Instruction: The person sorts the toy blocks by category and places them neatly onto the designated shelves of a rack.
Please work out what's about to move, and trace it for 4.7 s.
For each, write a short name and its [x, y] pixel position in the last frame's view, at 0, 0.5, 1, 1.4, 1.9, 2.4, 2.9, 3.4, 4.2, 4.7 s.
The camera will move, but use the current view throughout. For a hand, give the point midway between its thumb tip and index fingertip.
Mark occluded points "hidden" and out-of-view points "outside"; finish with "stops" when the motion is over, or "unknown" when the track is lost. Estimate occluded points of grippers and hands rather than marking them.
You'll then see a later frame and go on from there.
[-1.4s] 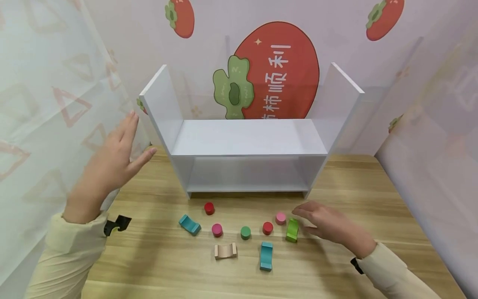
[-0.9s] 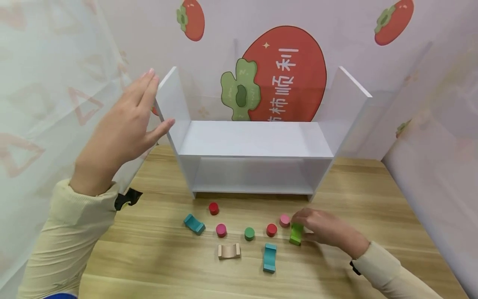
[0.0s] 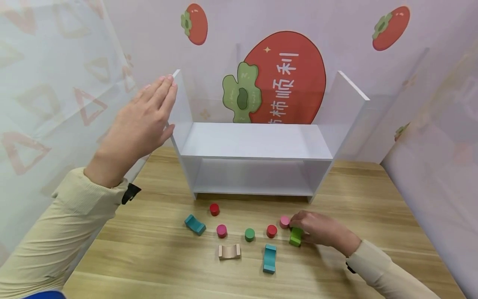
lime green arch block: [297, 236] [298, 237] [297, 227] [291, 208] [277, 185] [249, 160] [220, 147] [201, 145] stops
right hand: [296, 233] [301, 238] [302, 230] [295, 213] [280, 191] [254, 166] [223, 152] [206, 148] [205, 150] [216, 146]

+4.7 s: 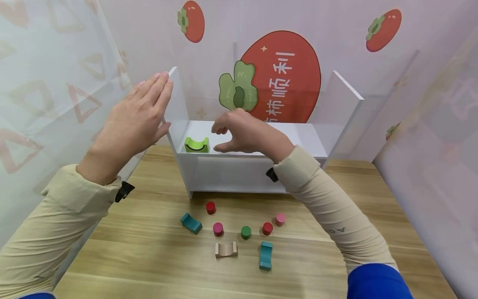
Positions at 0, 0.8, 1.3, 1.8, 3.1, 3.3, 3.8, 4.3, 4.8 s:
natural wood arch block: [226, 249] [226, 249] [226, 249] [226, 250] [225, 234] [230, 221] [236, 190] [229, 164] [230, 145]
right hand: [214, 144] [226, 212] [228, 238] [232, 248] [231, 235] [234, 223] [242, 191] [237, 166] [237, 147]

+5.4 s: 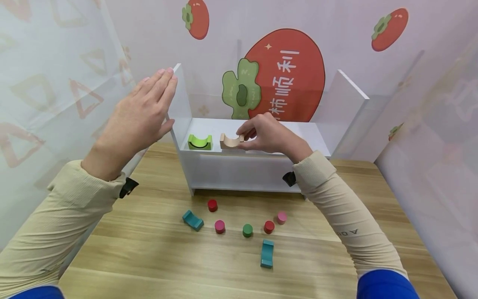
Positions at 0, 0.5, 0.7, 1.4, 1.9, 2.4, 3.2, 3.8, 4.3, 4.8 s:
teal arch block: [267, 253] [267, 253] [267, 253] [267, 253] [267, 253] [267, 253] [267, 253] [266, 245] [266, 200] [268, 157]
right hand: [237, 143] [237, 145] [237, 145] [244, 147] [256, 196] [268, 239] [270, 250] [272, 245] [273, 203] [277, 160]

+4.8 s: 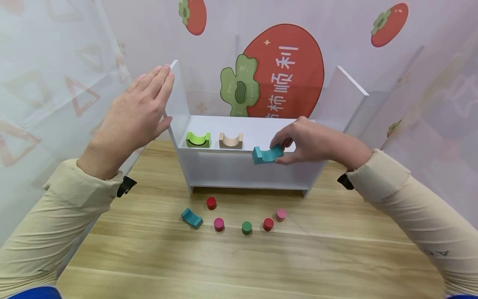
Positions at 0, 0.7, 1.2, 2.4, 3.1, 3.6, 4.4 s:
teal arch block: [267, 154] [266, 141] stops
right hand: [276, 158] [271, 142] [269, 143] [264, 138] [226, 189] [208, 211] [195, 227]

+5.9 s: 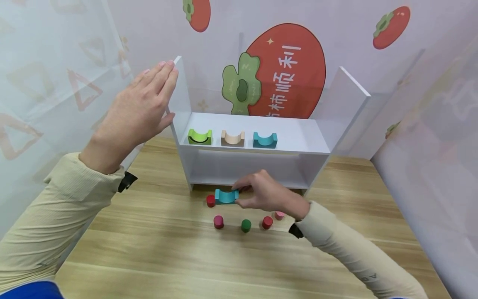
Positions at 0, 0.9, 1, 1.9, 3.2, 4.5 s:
teal arch block: [226, 197] [288, 165] [292, 161] [300, 142] stops
right hand: [234, 199] [299, 167] [303, 161] [311, 141] [305, 148] [284, 214]

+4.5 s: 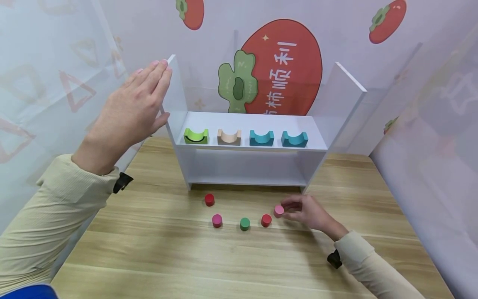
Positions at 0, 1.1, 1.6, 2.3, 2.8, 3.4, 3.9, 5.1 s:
light pink cylinder block: [279, 211] [284, 203] [289, 187] [289, 179] stops
right hand: [283, 212] [285, 205] [290, 189] [288, 180] [288, 178] [287, 179] [291, 178] [268, 221]

